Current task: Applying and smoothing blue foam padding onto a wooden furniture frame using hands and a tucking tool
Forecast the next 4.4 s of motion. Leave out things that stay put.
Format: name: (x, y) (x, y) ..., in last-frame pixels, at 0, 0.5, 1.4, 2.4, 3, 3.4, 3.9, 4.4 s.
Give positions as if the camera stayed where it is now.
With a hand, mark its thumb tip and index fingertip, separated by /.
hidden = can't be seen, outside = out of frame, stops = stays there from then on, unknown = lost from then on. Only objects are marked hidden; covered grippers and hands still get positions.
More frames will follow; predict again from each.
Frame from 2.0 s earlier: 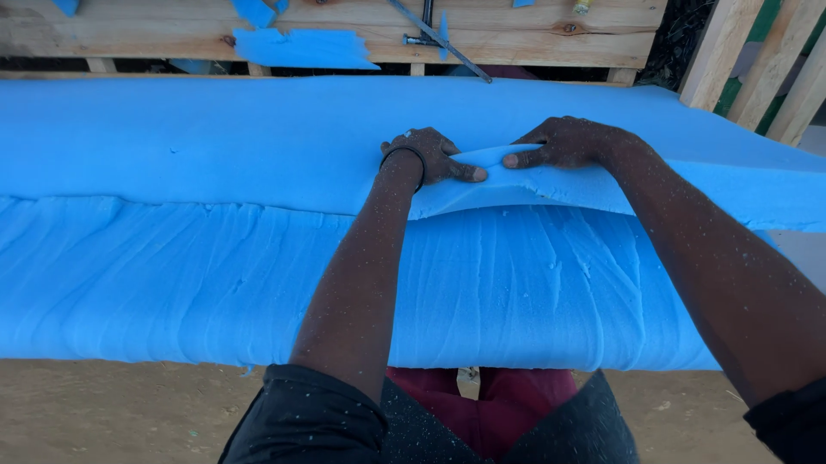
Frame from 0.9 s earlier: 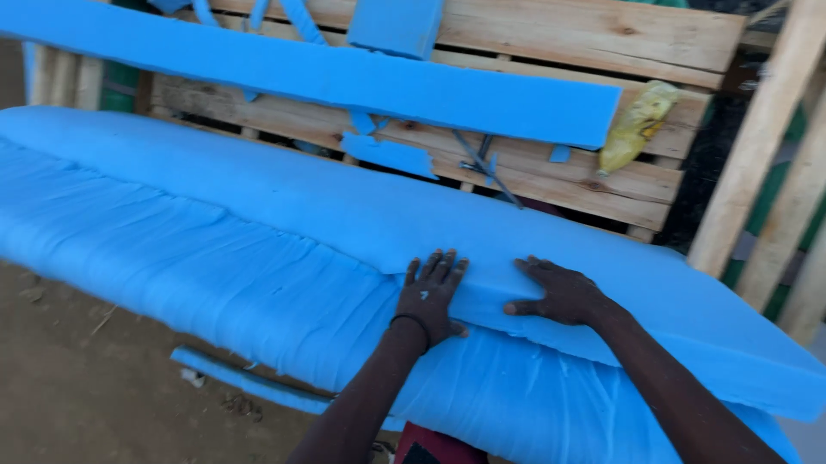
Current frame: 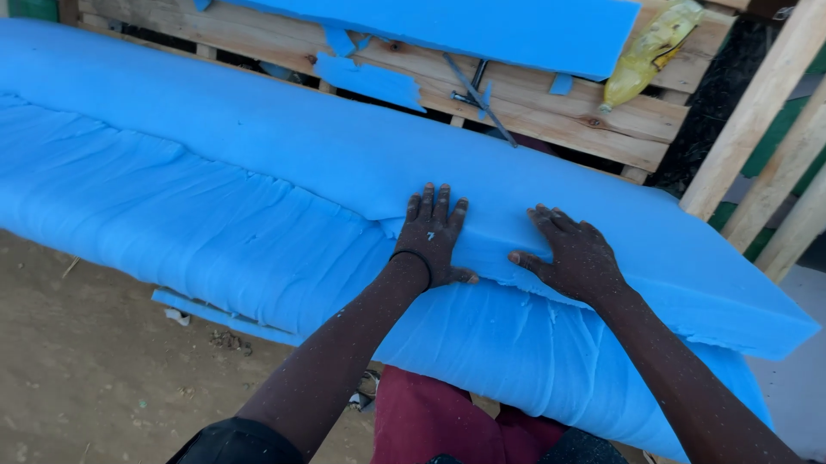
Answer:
large smooth blue foam pad: (336, 161) (341, 152) (345, 162) (367, 153) (354, 152) stops
left hand: (477, 281)/(465, 198) (502, 254)/(480, 192) (447, 242)/(464, 195) (456, 213)/(469, 177) (422, 243)/(441, 165) (418, 227)/(444, 172) (415, 227)/(444, 170) (432, 207)/(445, 170)
right hand: (516, 260)/(531, 207) (528, 249)/(506, 235) (493, 248)/(507, 199) (492, 235)/(505, 189) (504, 241)/(509, 189) (501, 250)/(508, 191) (464, 248)/(509, 192) (467, 224)/(477, 173)

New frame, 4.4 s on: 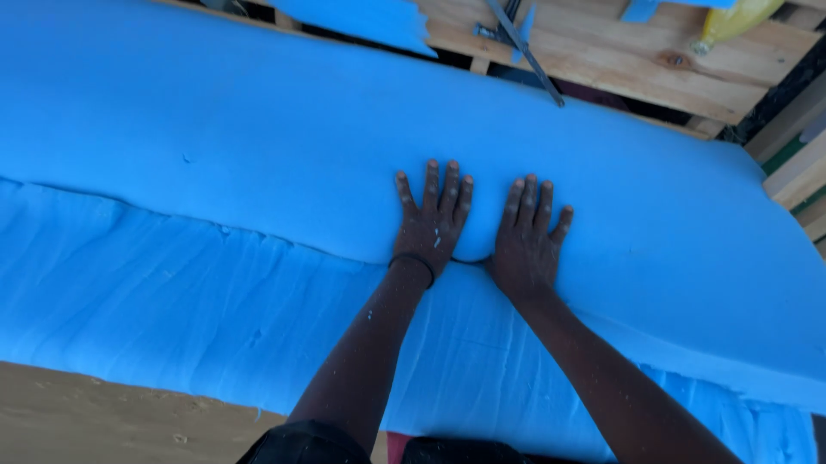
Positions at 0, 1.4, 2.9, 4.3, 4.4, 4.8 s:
large smooth blue foam pad: (348, 148) (316, 146) (459, 199) (485, 181) (485, 180) (486, 188)
left hand: (456, 218)/(472, 178) (378, 258)/(384, 165) (632, 374)/(666, 283) (596, 249)/(650, 216) (595, 248)/(649, 217) (607, 277)/(663, 227)
right hand: (499, 234)/(516, 181) (421, 253)/(416, 175) (694, 374)/(710, 298) (665, 268)/(676, 220) (662, 266)/(673, 218) (667, 257)/(687, 222)

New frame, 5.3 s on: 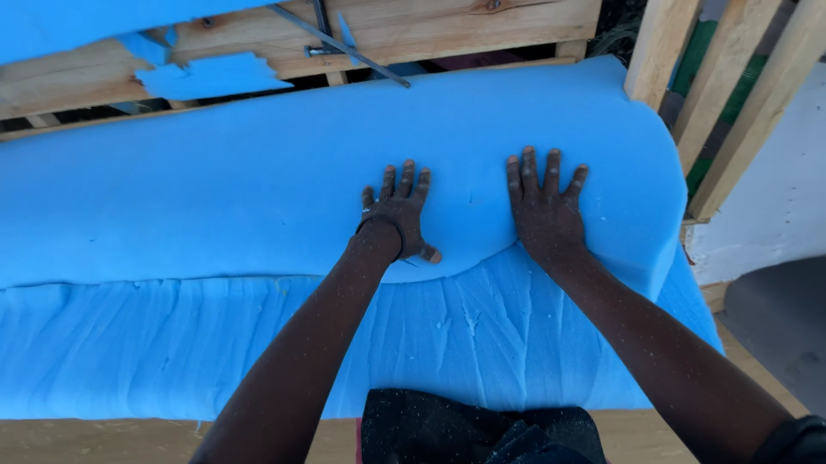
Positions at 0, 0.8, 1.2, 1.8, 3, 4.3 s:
large smooth blue foam pad: (303, 184) (295, 182) (297, 184) (272, 181) (259, 183) (217, 185)
left hand: (441, 258)/(426, 173) (428, 240)/(428, 161) (430, 216)/(430, 160) (374, 240)/(362, 175) (376, 229)/(370, 174) (301, 257)/(249, 196)
right hand: (524, 198)/(509, 158) (464, 255)/(475, 156) (481, 202)/(466, 157) (477, 203)/(463, 157) (432, 224)/(391, 169) (344, 247)/(306, 178)

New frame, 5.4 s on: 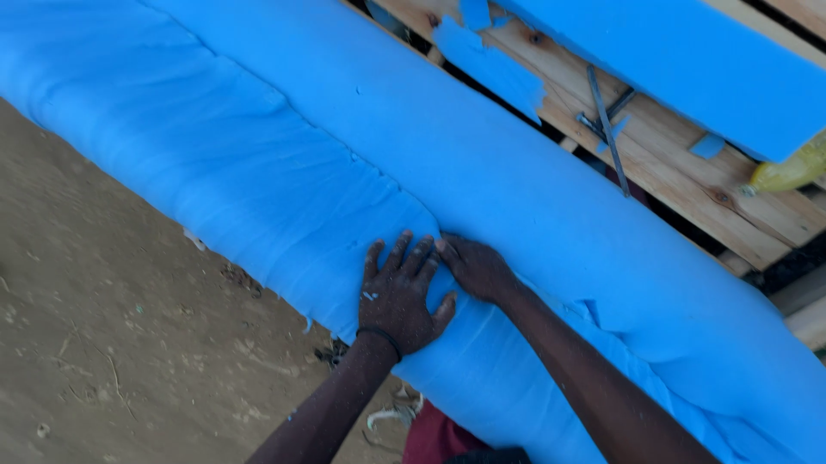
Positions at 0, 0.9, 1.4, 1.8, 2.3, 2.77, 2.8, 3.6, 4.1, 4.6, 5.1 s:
large smooth blue foam pad: (458, 161) (504, 196) (540, 217) (601, 244) (616, 248) (610, 244) (608, 243) (581, 233) (594, 236) (575, 219) (567, 209)
left hand: (456, 293)/(438, 258) (447, 290)/(431, 250) (496, 285)/(451, 228) (747, 435)/(803, 362) (714, 380)/(771, 358) (705, 364)/(766, 341) (705, 364)/(766, 340) (699, 389)/(773, 349) (642, 372)/(694, 301) (631, 333)/(690, 302) (646, 355)/(696, 299)
right hand: (432, 239)/(434, 237) (454, 251)/(451, 232) outside (754, 452)/(812, 399) (763, 426)/(804, 382) (747, 399)/(785, 361) (745, 398)/(782, 361) (747, 425)/(788, 378) (684, 388)/(728, 315) (688, 354)/(731, 314) (688, 397)/(731, 332)

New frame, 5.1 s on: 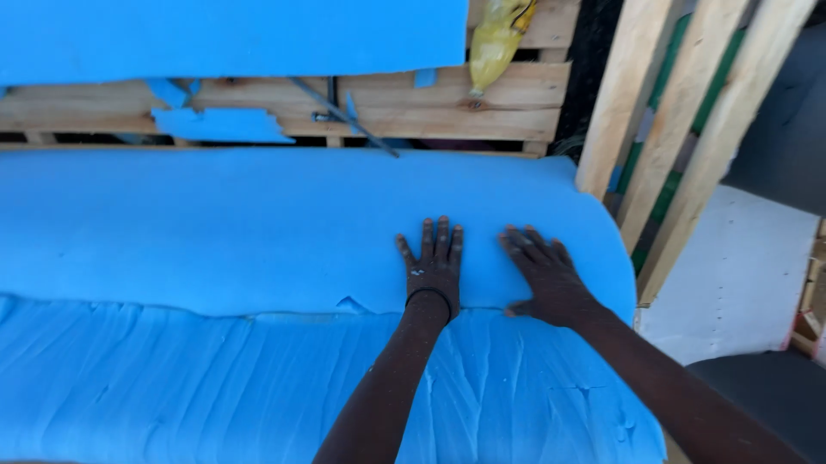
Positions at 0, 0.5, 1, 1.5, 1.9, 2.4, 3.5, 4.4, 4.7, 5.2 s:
large smooth blue foam pad: (297, 232) (267, 236) (268, 238) (322, 238) (293, 234) (256, 242) (241, 235) (229, 231) (217, 233) (224, 243)
left hand: (454, 299)/(460, 229) (538, 317)/(549, 233) (529, 272)/(543, 240) (515, 293)/(543, 236) (522, 273)/(533, 220) (352, 305)/(327, 253) (344, 289)/(338, 226) (244, 320)/(212, 251) (248, 263)/(233, 226) (242, 256)/(237, 223)
right hand: (502, 314)/(500, 240) (592, 323)/(610, 237) (596, 299)/(595, 249) (579, 303)/(602, 253) (545, 277)/(555, 237) (437, 309)/(434, 243) (367, 297)/(341, 231) (262, 311)/(237, 243) (257, 260)/(234, 238) (247, 368)/(240, 322)

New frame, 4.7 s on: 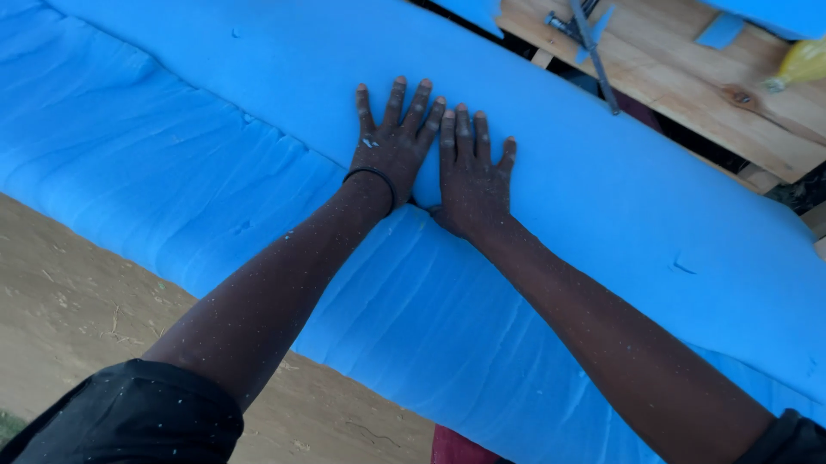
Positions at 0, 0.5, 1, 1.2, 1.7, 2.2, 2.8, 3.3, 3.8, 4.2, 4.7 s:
large smooth blue foam pad: (419, 97) (436, 114) (466, 127) (455, 132) (517, 143) (529, 142) (609, 185) (671, 204) (645, 196) (656, 206) (756, 233)
left hand: (423, 149)/(445, 97) (420, 138)/(444, 96) (416, 136)/(441, 95) (392, 169)/(434, 96) (528, 264)/(557, 175) (518, 243)/(568, 168) (569, 249)/(640, 213) (755, 441)/(805, 398) (745, 437)/(755, 390) (820, 450)/(769, 396) (764, 380)/outside
right hand: (440, 151)/(446, 114) (414, 273)/(424, 218) (454, 294)/(452, 242) (495, 314)/(487, 269) (563, 357)/(561, 306) (533, 327)/(541, 284) (804, 373)/outside (767, 420)/(757, 389) (755, 409)/(740, 387) (727, 362)/(719, 358) (709, 349)/(707, 357)

